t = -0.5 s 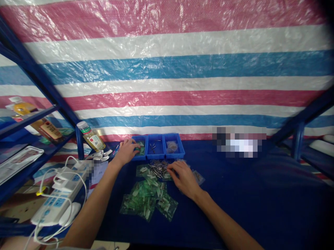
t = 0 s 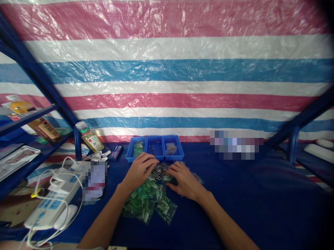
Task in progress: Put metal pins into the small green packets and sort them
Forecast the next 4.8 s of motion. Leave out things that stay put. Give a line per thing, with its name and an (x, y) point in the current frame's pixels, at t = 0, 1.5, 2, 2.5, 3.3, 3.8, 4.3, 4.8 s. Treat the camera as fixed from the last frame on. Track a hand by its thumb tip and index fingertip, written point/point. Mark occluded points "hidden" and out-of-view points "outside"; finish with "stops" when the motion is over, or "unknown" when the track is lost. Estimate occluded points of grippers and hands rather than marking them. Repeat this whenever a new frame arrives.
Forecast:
small green packet: (168, 178) (164, 173) (165, 171) (166, 172) (164, 171) stops
left hand: (156, 165)/(160, 163) (163, 175)/(164, 172) (160, 172)/(166, 171) (160, 171)/(165, 167) (157, 170)/(165, 167) (161, 172)/(164, 169) stops
right hand: (168, 184)/(167, 177) (165, 178)/(163, 173) (168, 174)/(168, 176) (171, 173)/(165, 168) (170, 174)/(167, 170) (170, 172)/(166, 170) (171, 173)/(168, 170) (171, 171)/(166, 168)

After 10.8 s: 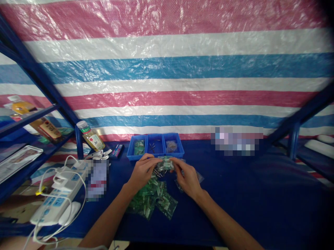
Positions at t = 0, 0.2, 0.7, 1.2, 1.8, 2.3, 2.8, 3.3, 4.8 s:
small green packet: (166, 164) (165, 165) (152, 151) (139, 146) stops
left hand: (157, 164)/(163, 162) (159, 166)/(160, 164) (145, 154)/(145, 153) (137, 141)/(139, 140) (152, 157)/(153, 157) (160, 171)/(162, 169) (161, 171)/(163, 169) (163, 174)/(164, 170) (161, 172)/(162, 171)
right hand: (175, 166)/(169, 161) (172, 168)/(168, 166) (170, 168)/(170, 166) (168, 170)/(167, 171) (166, 174)/(165, 175) (168, 173)/(166, 176) (166, 172)/(163, 175) stops

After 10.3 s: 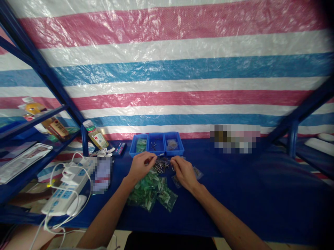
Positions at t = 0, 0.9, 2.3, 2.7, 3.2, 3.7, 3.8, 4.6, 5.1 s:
left hand: (156, 157)/(156, 157) (159, 163)/(162, 160) (162, 167)/(164, 166) stops
right hand: (172, 161)/(170, 165) (169, 166)/(169, 168) (167, 165)/(166, 168) (167, 166)/(165, 167) (167, 166)/(165, 167) (167, 166)/(165, 168) (166, 166)/(165, 167) (168, 165)/(166, 167) (169, 164)/(167, 166)

